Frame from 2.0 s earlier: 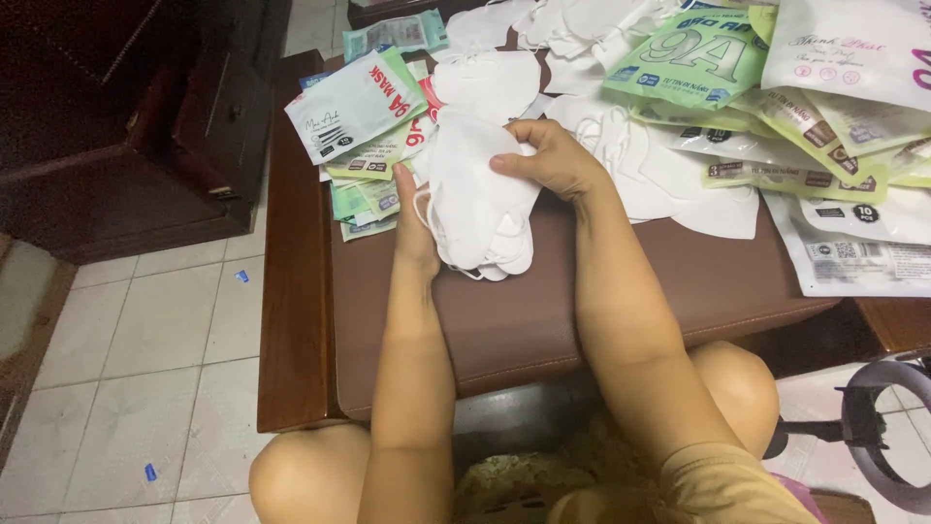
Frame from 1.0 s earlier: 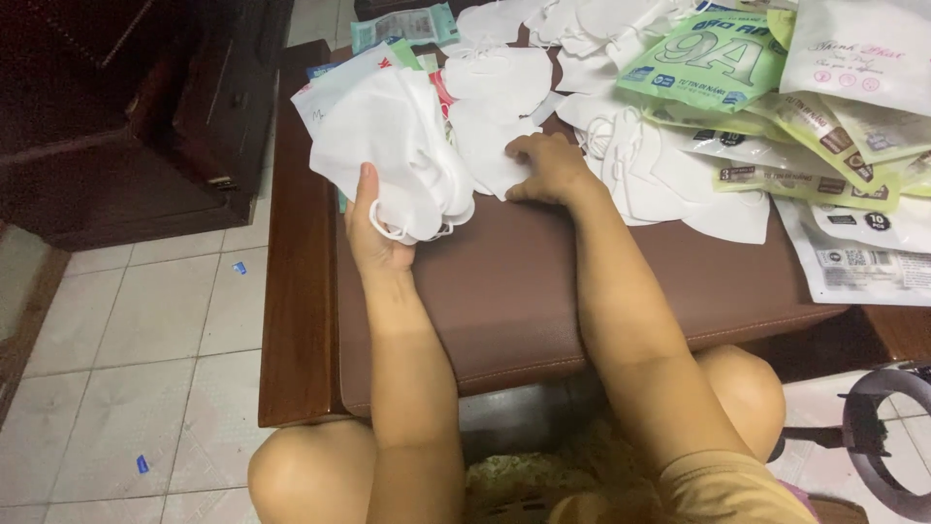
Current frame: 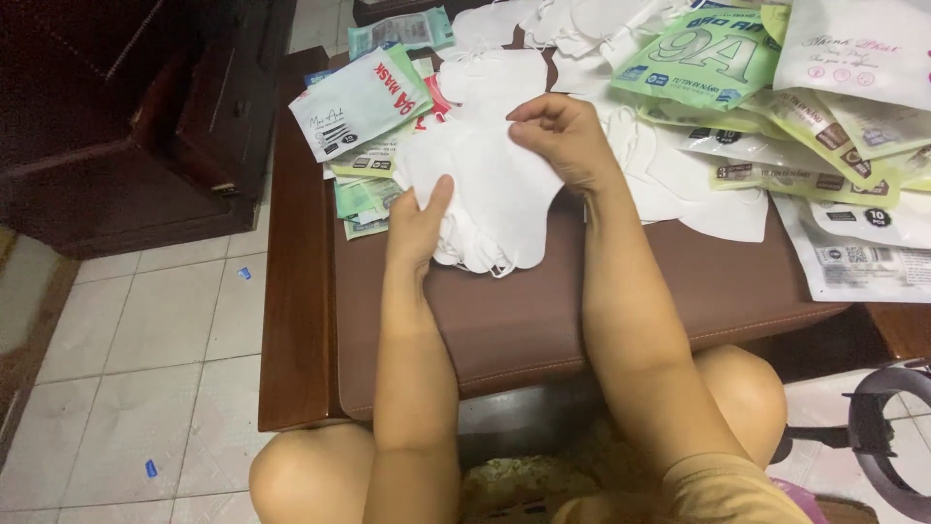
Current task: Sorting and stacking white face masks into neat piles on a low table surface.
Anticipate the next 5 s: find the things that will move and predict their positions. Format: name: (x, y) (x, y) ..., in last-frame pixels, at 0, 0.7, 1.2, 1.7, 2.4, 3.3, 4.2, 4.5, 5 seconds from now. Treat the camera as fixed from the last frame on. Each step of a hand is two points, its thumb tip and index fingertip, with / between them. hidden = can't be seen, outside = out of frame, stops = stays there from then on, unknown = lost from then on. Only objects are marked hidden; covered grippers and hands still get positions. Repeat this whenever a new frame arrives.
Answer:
stack of white face masks: (468, 201) (401, 163) (405, 163) (405, 162) (448, 169) (433, 162) (452, 174) (462, 180) (464, 183)
white face mask: hidden (487, 150) (495, 152) (494, 151) (507, 74) hidden hidden hidden hidden
left hand: (443, 184)/(448, 189) (379, 161)/(371, 164) (388, 165)/(377, 164) (390, 164)/(379, 164) (435, 174)/(435, 170) (419, 169)/(419, 166) (436, 171)/(430, 173) (445, 175)/(441, 176) (457, 165)/(415, 182)
right hand: (516, 134)/(516, 119) (505, 198)/(500, 155) (528, 165)/(520, 164) (527, 165)/(523, 135) (551, 102)/(559, 92) (521, 121)/(519, 107) (520, 139)/(531, 121) (514, 153)/(545, 109) (570, 129)/(571, 90)

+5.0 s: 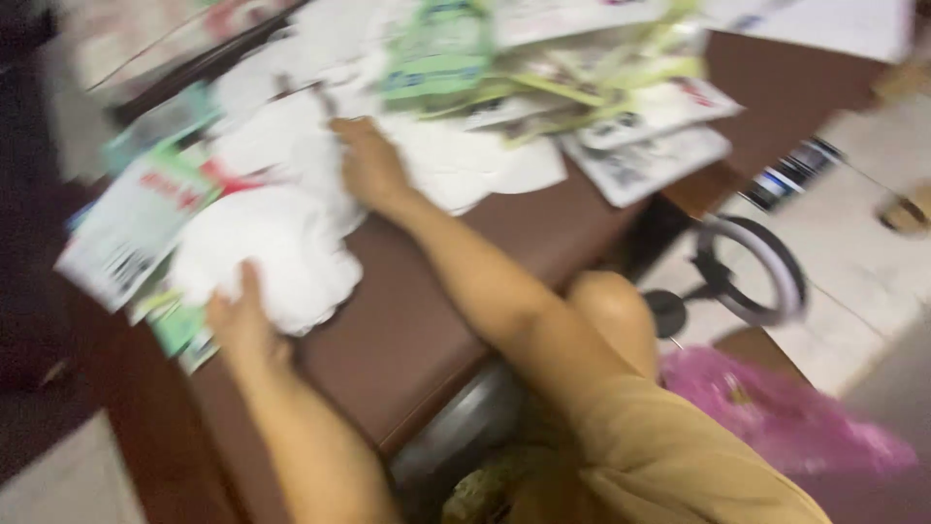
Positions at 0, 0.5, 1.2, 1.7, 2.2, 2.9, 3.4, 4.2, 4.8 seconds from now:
stack of white face masks: (266, 259) (285, 245) (299, 269) (307, 266) (277, 257) (275, 266) (224, 284) (235, 273) (218, 283)
white face mask: (323, 167) (352, 183) (316, 253) hidden hidden hidden hidden hidden hidden
left hand: (242, 248)/(215, 281) (266, 265)/(260, 251) (234, 273)/(254, 243) (295, 269)/(282, 261) (248, 275)/(232, 249) (280, 274)/(245, 253) (200, 305)/(194, 289) (223, 311)/(206, 289) (202, 305)/(185, 290)
right hand: (348, 160)/(329, 125) (359, 143)/(342, 123) (297, 206)/(291, 194) (300, 197)/(307, 192) (293, 208)/(279, 139) (271, 254)/(252, 209) (294, 275)/(278, 219) (312, 234)/(318, 193) (350, 156)/(345, 143)

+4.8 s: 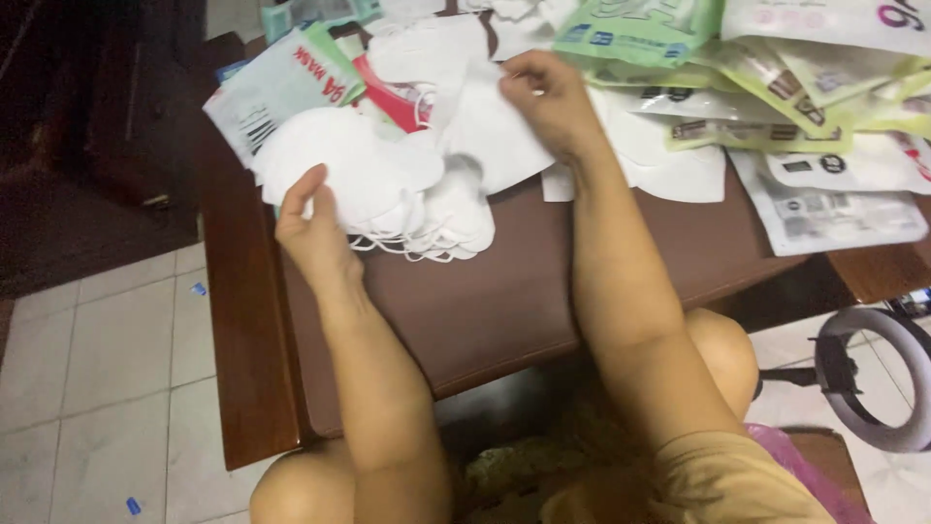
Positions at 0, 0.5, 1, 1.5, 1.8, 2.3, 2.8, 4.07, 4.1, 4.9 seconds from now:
stack of white face masks: (346, 172) (422, 205) (338, 176) (368, 168) (343, 165) (394, 176) (330, 169) (319, 160) (316, 160) (344, 173)
white face mask: (487, 128) (441, 190) hidden hidden hidden hidden hidden hidden hidden hidden
white face mask: hidden hidden (450, 176) (455, 157) (466, 86) (403, 159) hidden hidden hidden hidden
white face mask: hidden hidden hidden hidden hidden hidden hidden (444, 181) (444, 181) (430, 117)
left hand: (327, 188)/(318, 168) (395, 175)/(391, 177) (316, 186)/(250, 175) (347, 178)/(333, 154) (323, 184)/(319, 162) (346, 157)/(361, 160) (302, 180)/(212, 176) (305, 176)/(284, 173) (298, 177)/(267, 174) (309, 169)/(326, 162)
right hand: (504, 88)/(504, 72) (423, 125)/(423, 124) (452, 157)/(457, 125) (454, 141)/(455, 125) (506, 61)/(505, 47) (422, 114)/(424, 110) (443, 163)/(454, 126) (443, 140)/(451, 117) (445, 152)/(453, 124) (466, 82)/(470, 70)

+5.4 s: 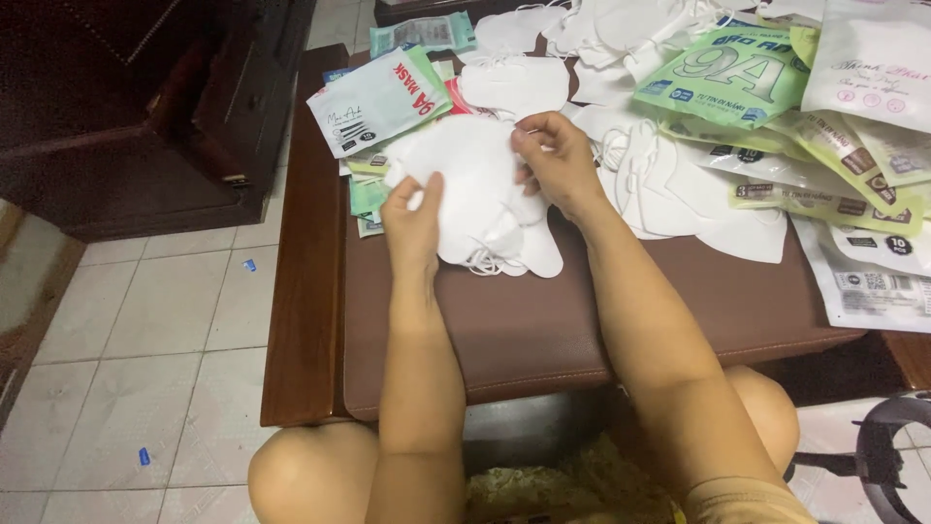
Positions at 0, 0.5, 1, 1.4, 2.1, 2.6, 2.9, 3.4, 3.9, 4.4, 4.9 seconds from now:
stack of white face masks: (458, 194) (400, 172) (403, 169) (397, 170) (401, 172) (410, 178) (416, 182) (456, 191) (459, 194) (447, 191) (467, 195)
white face mask: hidden (514, 214) (514, 214) (542, 128) hidden hidden hidden hidden hidden hidden hidden
white face mask: hidden hidden hidden hidden (511, 208) (511, 186) (543, 116) (467, 181) hidden hidden hidden
white face mask: hidden hidden hidden hidden hidden hidden hidden hidden hidden (558, 125) (496, 160)
left hand: (430, 175)/(428, 176) (379, 178)/(347, 161) (383, 175)/(376, 162) (388, 182)/(385, 166) (382, 175)/(358, 162) (394, 181)/(390, 163) (398, 173)/(404, 167) (436, 171)/(432, 167) (435, 174)/(432, 172) (425, 179)/(430, 174) (436, 165)/(442, 164)
right hand: (515, 135)/(521, 130) (529, 194)/(534, 174) (527, 194)/(531, 177) (584, 104)/(592, 96) (520, 193)/(533, 165) (546, 148)/(543, 138) (580, 104)/(583, 95) (533, 137)/(536, 128) (535, 173)/(533, 159) (603, 103)/(609, 91) (538, 123)/(543, 117)

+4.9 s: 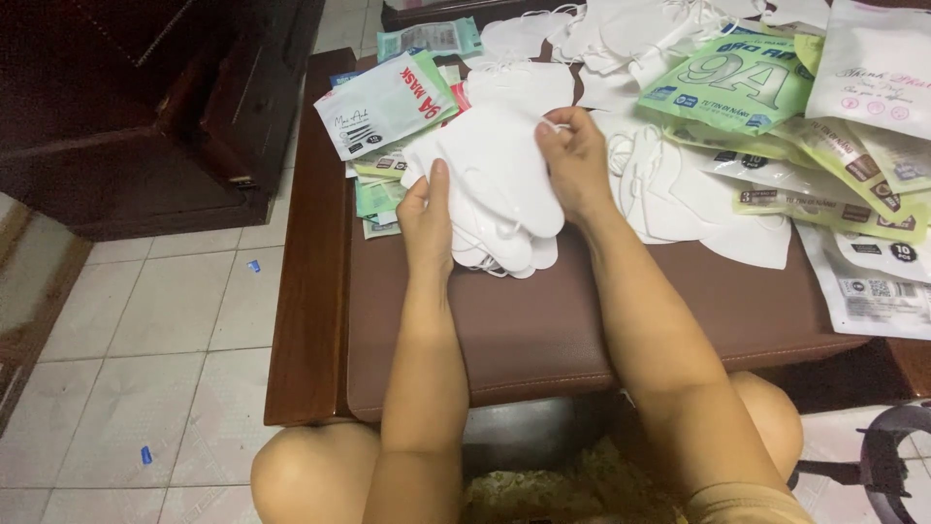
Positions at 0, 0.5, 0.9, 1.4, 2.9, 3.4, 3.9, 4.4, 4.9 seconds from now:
stack of white face masks: (473, 196) (420, 174) (438, 178) (431, 181) (456, 181) (406, 167) (414, 174) (474, 194) (421, 172)
white face mask: hidden (522, 208) (522, 208) (554, 125) hidden hidden hidden hidden hidden
white face mask: hidden hidden hidden hidden hidden (501, 214) (509, 195) (478, 185) hidden
left hand: (443, 166)/(448, 166) (377, 167)/(380, 165) (393, 169)/(392, 166) (393, 175)/(395, 168) (416, 171)/(425, 172) (358, 168)/(358, 168) (371, 167)/(363, 166) (433, 168)/(427, 166) (369, 167)/(362, 165)
right hand: (545, 126)/(549, 120) (534, 168)/(547, 148) (538, 192)/(549, 168) (594, 110)/(604, 103) (561, 118)/(565, 112) (518, 171)/(533, 148) (533, 158)/(536, 149) (505, 145)/(512, 137) (507, 196)/(528, 155)

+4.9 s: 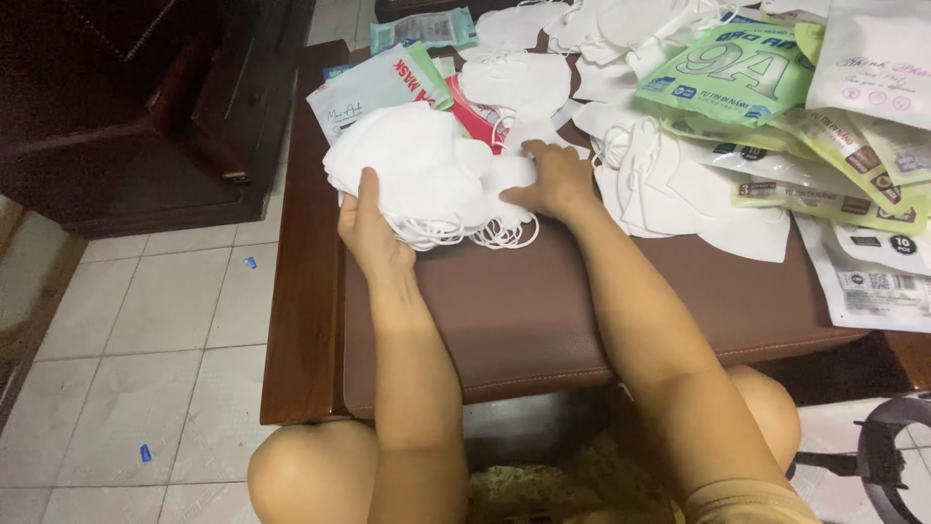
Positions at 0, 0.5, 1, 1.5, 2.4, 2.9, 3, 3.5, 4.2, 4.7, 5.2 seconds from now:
stack of white face masks: (410, 172) (463, 184) (495, 198) (505, 222) stops
small bundle of white face masks: (506, 196) (565, 154) (588, 100) (491, 169) (485, 172) (414, 169) (381, 171) (419, 163) (459, 191) (412, 169) (420, 170)
white face mask: hidden hidden hidden hidden hidden hidden (497, 195) (497, 195) (469, 176) hidden hidden
white face mask: hidden hidden hidden hidden hidden hidden hidden hidden hidden (501, 199) (515, 154)
left hand: (367, 165)/(360, 162) (431, 168)/(426, 169) (469, 178)/(459, 177) (444, 165)/(448, 162) (445, 169)/(425, 141) (391, 162)/(384, 148) (368, 164)/(361, 149) (404, 165)/(393, 152) (434, 169)/(429, 171) (376, 166)/(374, 165) (410, 167)/(406, 165)
right hand: (507, 193)/(528, 151) (590, 141)/(598, 121) (624, 91)/(636, 64) (523, 134)/(526, 116) (508, 137)/(510, 139) (530, 128)/(531, 124) (526, 146)/(530, 134) (521, 183)/(528, 162) (518, 127)/(521, 122) (516, 184)/(525, 155) (556, 112)/(555, 96)

